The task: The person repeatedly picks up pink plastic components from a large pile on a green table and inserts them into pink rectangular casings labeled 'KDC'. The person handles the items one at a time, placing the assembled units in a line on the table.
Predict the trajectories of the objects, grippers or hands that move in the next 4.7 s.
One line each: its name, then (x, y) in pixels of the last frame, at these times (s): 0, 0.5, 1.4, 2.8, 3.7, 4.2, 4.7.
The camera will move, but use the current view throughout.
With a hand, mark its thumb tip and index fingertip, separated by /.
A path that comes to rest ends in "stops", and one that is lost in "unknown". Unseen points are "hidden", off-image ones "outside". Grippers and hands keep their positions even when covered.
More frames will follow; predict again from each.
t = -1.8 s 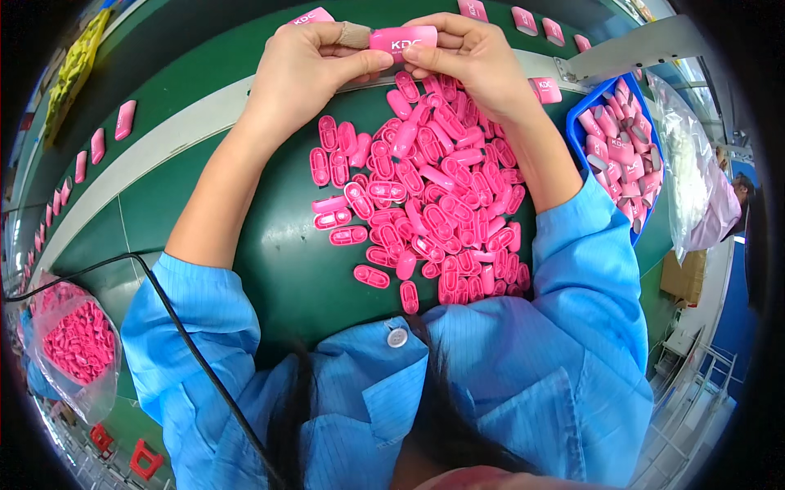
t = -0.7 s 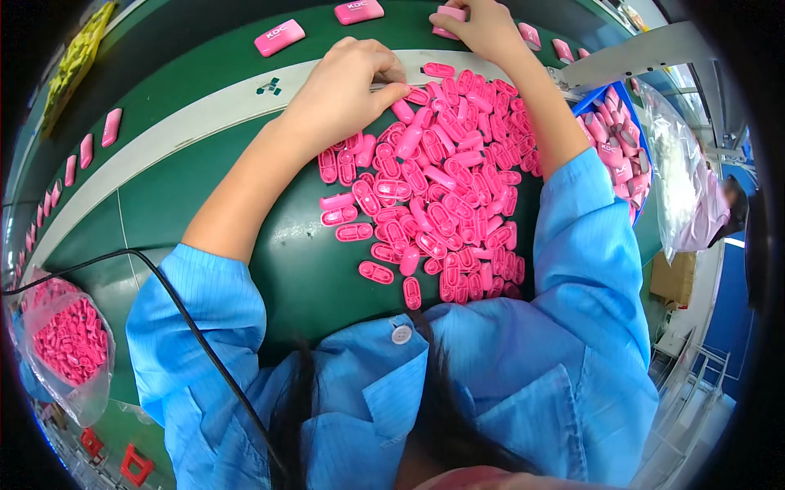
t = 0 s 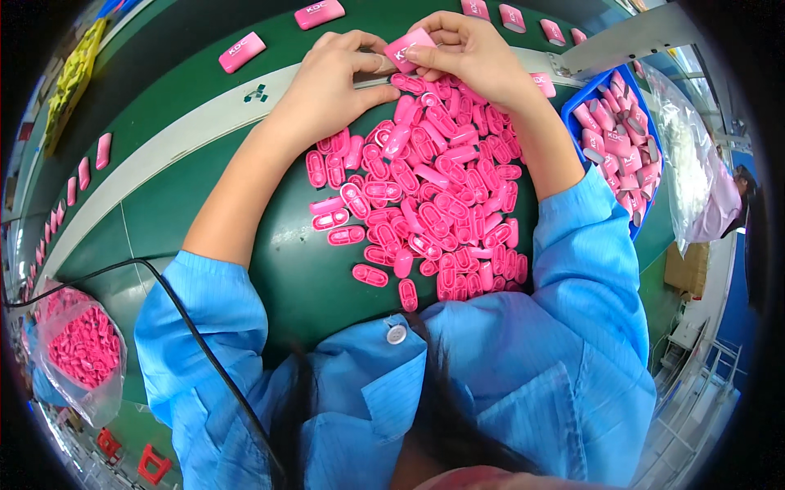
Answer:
pink KDC casing: (411, 49) (399, 38) (381, 28) (199, 66) stops
pink KDC casing: (475, 9) (475, 9) (475, 9) (413, 27) (380, 41) (313, 11) (313, 11)
pink KDC casing: (512, 17) (512, 17) (512, 17) (512, 17) (423, 9) (399, 10) (384, 27)
pink oval plastic insert: hidden hidden hidden (379, 70) (356, 40) hidden hidden
left hand: (389, 91)/(389, 67) (364, 46)/(368, 32) (384, 61)/(366, 14) (378, 80)/(374, 65) (368, 64)/(362, 52) (355, 125)/(333, 109) (348, 46)/(351, 29)
right hand: (410, 53)/(408, 39) (405, 47)/(401, 29) (391, 28)/(387, 18) (418, 30)/(410, 21) (396, 48)/(396, 25) outside (396, 27)/(394, 14)

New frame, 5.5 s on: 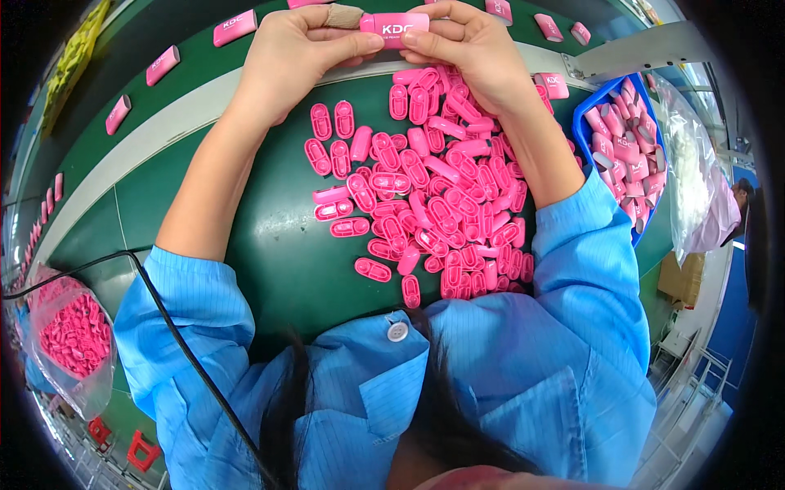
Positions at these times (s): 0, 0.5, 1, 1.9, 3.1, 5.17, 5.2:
pink KDC casing: (401, 31) (398, 26) outside (384, 12) (216, 34) stops
pink KDC casing: (564, 28) (564, 28) (564, 28) (564, 28) (326, 8) (414, 5) (415, 6)
pink oval plastic insert: (367, 26) (367, 26) (337, 1) (353, 12) hidden hidden hidden
left hand: (369, 43)/(367, 29) (381, 42)/(384, 15) (343, 19)/(349, 15) (355, 19)/(369, 13) (332, 172)/(313, 81) (384, 9)/outside (383, 10)/outside
right hand: (413, 37)/(410, 23) (413, 33)/(413, 18) (381, 8)/outside (403, 20)/(398, 2) (315, 32)/outside (432, 6)/outside (431, 7)/outside

